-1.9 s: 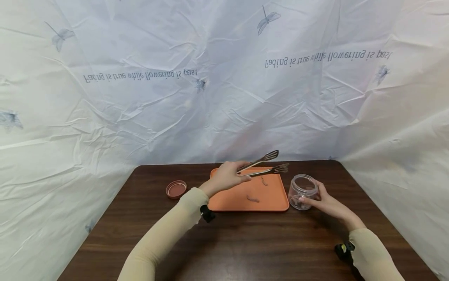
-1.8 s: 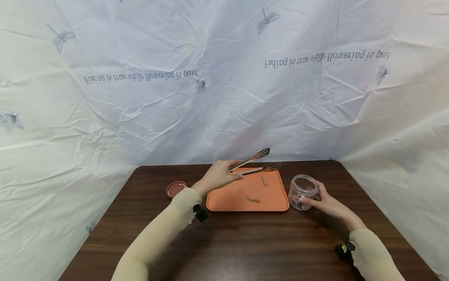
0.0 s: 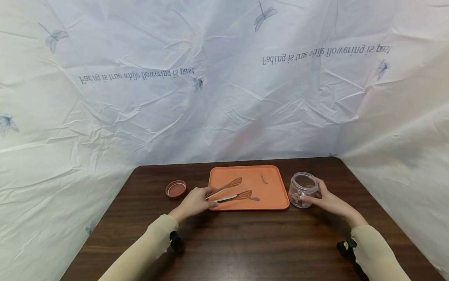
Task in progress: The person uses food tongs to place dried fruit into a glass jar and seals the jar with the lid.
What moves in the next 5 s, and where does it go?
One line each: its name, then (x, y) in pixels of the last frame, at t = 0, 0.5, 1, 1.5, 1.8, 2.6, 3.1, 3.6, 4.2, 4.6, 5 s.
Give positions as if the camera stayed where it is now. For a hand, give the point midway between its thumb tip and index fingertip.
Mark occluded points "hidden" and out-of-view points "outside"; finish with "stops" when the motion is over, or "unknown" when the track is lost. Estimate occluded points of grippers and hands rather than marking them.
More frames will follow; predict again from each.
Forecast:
metal food tongs: (224, 194) (230, 197) (236, 197) (239, 198) (240, 199) (240, 201) (237, 191) (232, 166) (240, 158) (257, 153) (276, 154)
dried fruit strip: (253, 198) (253, 198) (253, 198) (253, 198) (253, 198) (254, 198) (253, 187) (248, 161) (258, 151) (278, 144) (297, 148)
left hand: (220, 199) (226, 202) (232, 202) (233, 203) (234, 204) (234, 205) (231, 196) (226, 173) (234, 164) (252, 158) (271, 159)

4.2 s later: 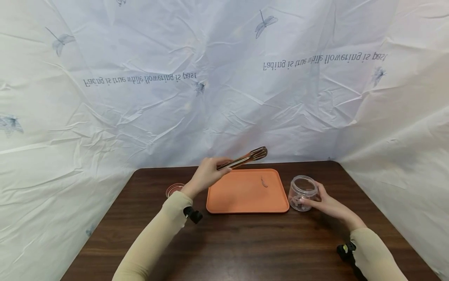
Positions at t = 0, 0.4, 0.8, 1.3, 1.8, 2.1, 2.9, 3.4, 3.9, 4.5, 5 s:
metal food tongs: (241, 161) (258, 155) (276, 157) (283, 174) (283, 181) (283, 181) (285, 175) (272, 169) (255, 170) (251, 178) (251, 182)
dried fruit strip: (258, 154) (278, 147) (297, 151) (303, 170) (301, 178) hidden hidden hidden hidden hidden hidden
left hand: (235, 166) (252, 160) (271, 162) (278, 178) (278, 186) (278, 187) (281, 180) (267, 173) (252, 174) (248, 181) (246, 186)

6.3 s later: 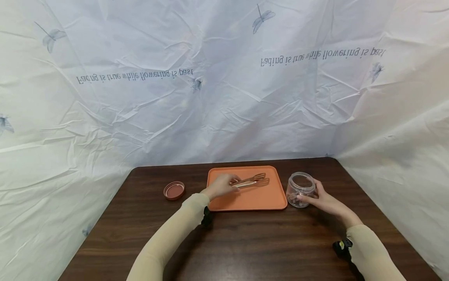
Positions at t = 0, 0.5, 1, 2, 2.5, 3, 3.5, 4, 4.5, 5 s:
metal food tongs: (247, 182) (247, 183) (246, 182) (243, 154) (248, 151) (266, 154) (279, 163) (282, 172) (284, 178) (284, 177)
dried fruit strip: (261, 180) (262, 180) (261, 180) (259, 148) (264, 145) (286, 150) (301, 162) (303, 173) (303, 179) hidden
left hand: (243, 187) (242, 188) (242, 187) (239, 159) (244, 155) (261, 159) (273, 167) (277, 175) (278, 180) (279, 180)

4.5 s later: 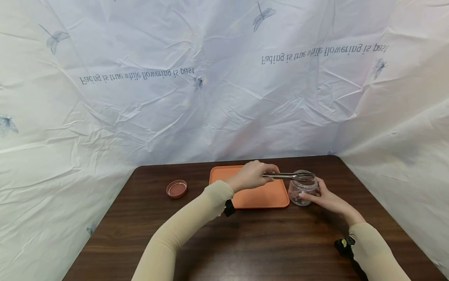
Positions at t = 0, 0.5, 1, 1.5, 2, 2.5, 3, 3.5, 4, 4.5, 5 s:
metal food tongs: (285, 176) (285, 175) (278, 171) (248, 166) (228, 167) (214, 166) (196, 162) (197, 165) (201, 172) (201, 173) (202, 178)
left hand: (279, 178) (280, 178) (274, 175) (243, 171) (222, 173) (210, 170) (195, 166) (195, 170) (200, 177) (201, 181) (202, 183)

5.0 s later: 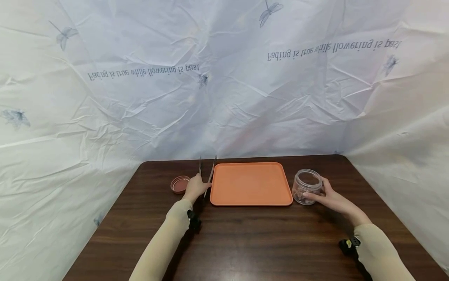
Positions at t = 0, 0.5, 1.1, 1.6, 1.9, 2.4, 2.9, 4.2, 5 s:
clear glass jar: (307, 187) (309, 190) (312, 199) (307, 207) (299, 209) (288, 209) (276, 209) (265, 211) (264, 213)
left hand: (206, 180) (206, 180) (206, 180) (206, 179) (207, 180) (207, 180) (207, 180) (204, 170) (175, 174)
right hand: (316, 186) (319, 189) (321, 199) (315, 206) (307, 206) (295, 207) (284, 205) (270, 209) (268, 211)

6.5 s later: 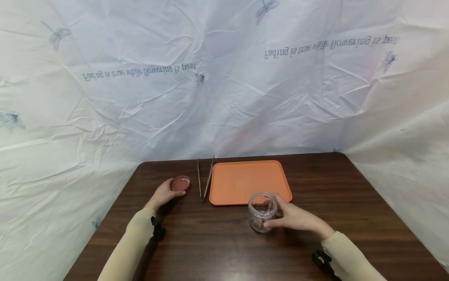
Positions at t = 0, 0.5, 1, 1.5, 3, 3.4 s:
reddish-brown jar lid: (180, 183) (180, 183) (171, 169) (191, 175) (238, 198) (243, 195)
left hand: (178, 186) (177, 184) (170, 171) (190, 175) (239, 199) (246, 195)

